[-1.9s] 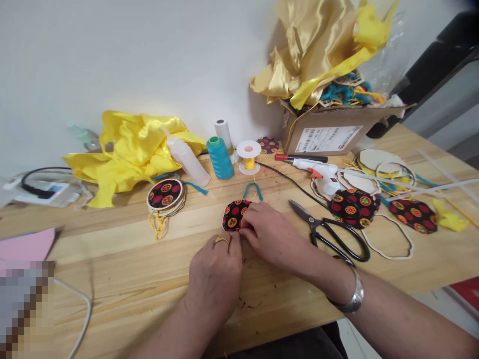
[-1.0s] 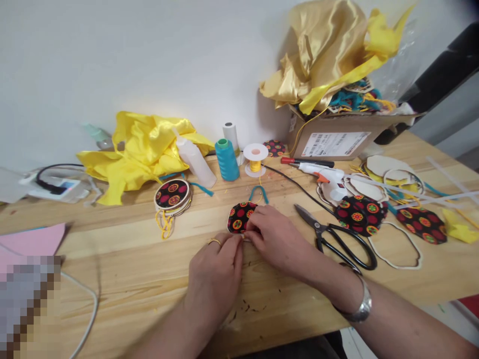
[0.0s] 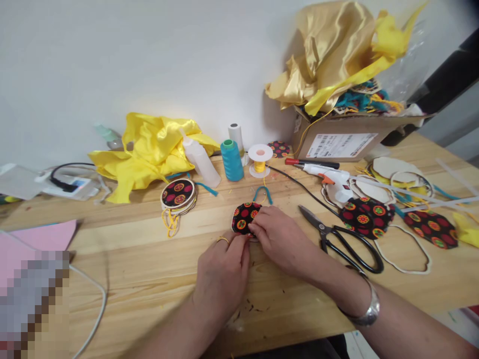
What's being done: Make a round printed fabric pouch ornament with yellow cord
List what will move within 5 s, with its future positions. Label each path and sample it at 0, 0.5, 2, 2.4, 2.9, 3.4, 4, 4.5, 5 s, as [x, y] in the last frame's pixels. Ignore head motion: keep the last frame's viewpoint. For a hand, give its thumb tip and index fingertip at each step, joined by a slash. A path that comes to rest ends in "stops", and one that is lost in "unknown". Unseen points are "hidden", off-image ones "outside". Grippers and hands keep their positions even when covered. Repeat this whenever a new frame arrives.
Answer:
round black printed fabric ornament with yellow cord: [249, 218] [248, 220] [251, 225] [250, 229] stops
left hand: [244, 243]/[249, 240] [245, 243]/[249, 241] [242, 240]/[233, 207] [240, 235]/[244, 214] [246, 244]/[251, 224] [237, 231]/[247, 224] [248, 292]/[247, 250] [255, 275]/[257, 243] [239, 266]/[247, 238]
right hand: [252, 225]/[252, 234] [251, 231]/[254, 236] [266, 235]/[264, 200] [261, 234]/[251, 225] [261, 242]/[250, 228] [274, 240]/[258, 239] [253, 297]/[259, 241] [254, 293]/[259, 243] [252, 302]/[260, 241]

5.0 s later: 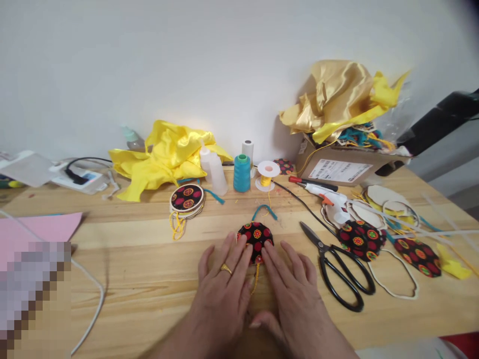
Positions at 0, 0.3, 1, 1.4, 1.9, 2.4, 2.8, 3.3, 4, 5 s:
round black printed fabric ornament with yellow cord: [255, 241] [254, 241] [253, 243] [254, 242] [245, 250] [246, 247] [247, 248] [247, 249] [248, 249] [244, 243]
left hand: [242, 274]/[252, 246] [234, 256]/[239, 222] [240, 254]/[250, 222] [235, 246]/[242, 220] [228, 266]/[244, 256] [236, 287]/[250, 269] [228, 261]/[246, 242] [232, 253]/[241, 232] [246, 250]/[249, 220] [229, 244]/[233, 214]
right hand: [253, 311]/[264, 250] [249, 291]/[261, 232] [246, 275]/[251, 229] [272, 266]/[273, 231] [261, 295]/[253, 255] [248, 328]/[248, 264] [256, 299]/[256, 246] [266, 277]/[265, 231] [263, 241]/[258, 239] [285, 244]/[265, 218]

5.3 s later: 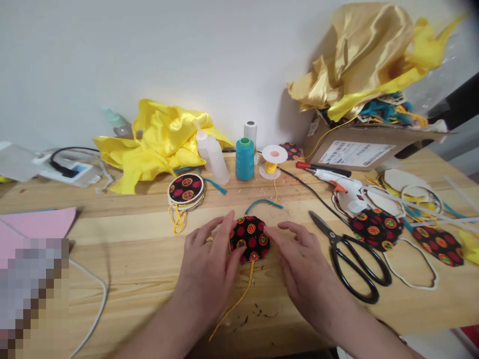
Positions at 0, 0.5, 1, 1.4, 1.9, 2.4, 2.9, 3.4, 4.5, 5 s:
left hand: [237, 245]/[236, 212] [248, 243]/[248, 233] [258, 257]/[266, 243] [258, 259]/[265, 246] [256, 261]/[266, 249] [255, 260]/[267, 247] [255, 261]/[264, 248] [254, 257]/[263, 241] [264, 258]/[269, 236] [264, 258]/[269, 235]
right hand: [290, 255]/[266, 230] [274, 234]/[267, 237] [262, 236]/[258, 239] [261, 238]/[257, 241] [260, 242]/[257, 245] [260, 243]/[258, 246] [282, 225]/[285, 237] [312, 294]/[301, 314] [268, 223]/[273, 232] [270, 223]/[273, 233]

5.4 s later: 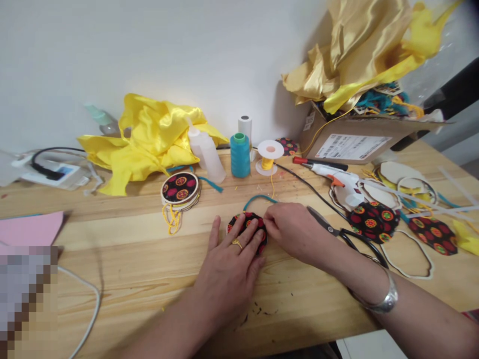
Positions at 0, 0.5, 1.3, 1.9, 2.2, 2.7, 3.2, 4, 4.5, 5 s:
left hand: [262, 255]/[267, 231] [262, 255]/[267, 232] [262, 255]/[267, 233] [259, 257]/[264, 230] [263, 257]/[266, 231] [263, 255]/[267, 233] [263, 255]/[267, 234] [243, 243]/[245, 214] [190, 228]/[216, 225] [206, 227]/[232, 232]
right hand: [268, 219]/[272, 229] [268, 218]/[270, 227] [278, 215]/[275, 219] [272, 209]/[269, 215] [266, 218]/[264, 223] [267, 220]/[268, 227] [271, 221]/[269, 225] [310, 227]/[297, 213] [249, 286]/[257, 233] [251, 279]/[267, 228]

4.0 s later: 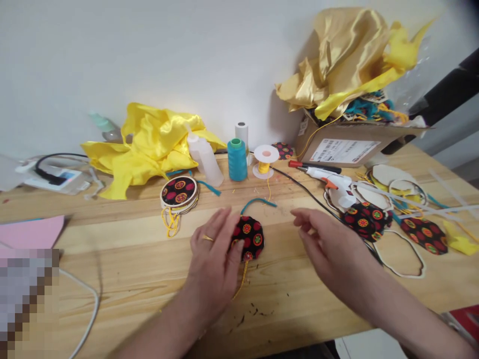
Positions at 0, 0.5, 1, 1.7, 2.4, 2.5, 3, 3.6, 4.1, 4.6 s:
round black printed fabric ornament with yellow cord: [245, 238] [243, 240] [249, 236] [253, 216] [251, 220] [251, 221] [252, 217] [249, 229] [252, 234] [242, 224]
large black scissors: [370, 249] [370, 249] [370, 249] [370, 249] [370, 249] [370, 249] [370, 249] [370, 249] [370, 249] [336, 243]
left hand: [240, 244]/[242, 216] [189, 229]/[214, 227] [203, 229]/[229, 233] [243, 213]/[245, 205] [239, 213]/[242, 215] [239, 213]/[242, 216] [243, 215]/[250, 227] [248, 221]/[255, 220] [251, 224]/[258, 227] [242, 213]/[248, 211]
right hand: [303, 228]/[291, 214] [246, 287]/[254, 235] [248, 280]/[263, 229] [265, 216]/[260, 200] [257, 215]/[254, 217] [257, 215]/[253, 216] [259, 211]/[255, 214] [255, 222]/[253, 225] [263, 215]/[260, 211] [351, 253]/[339, 240]

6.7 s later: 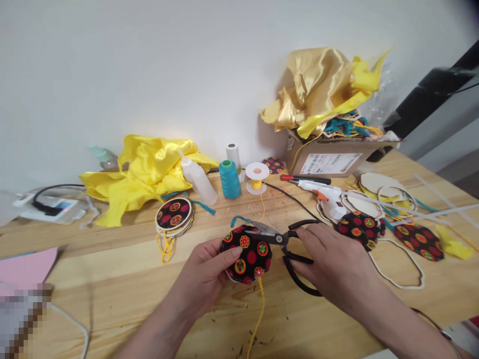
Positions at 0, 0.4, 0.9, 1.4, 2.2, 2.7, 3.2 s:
round black printed fabric ornament with yellow cord: [246, 253] [247, 254] [247, 253] [247, 252] [246, 258] [238, 247] [240, 244]
large black scissors: [295, 247] [295, 248] [294, 247] [294, 244] [299, 247] [317, 237] [307, 252]
left hand: [245, 249]/[253, 246] [245, 250]/[253, 247] [244, 251]/[252, 248] [244, 251]/[251, 246] [245, 250]/[252, 243] [237, 243]/[243, 230] [238, 243]/[243, 230]
right hand: [291, 251]/[294, 235] [289, 250]/[294, 234] [286, 253]/[295, 232] [291, 247]/[295, 233] [292, 253]/[297, 237] [316, 242]/[319, 234] [288, 251]/[298, 253]

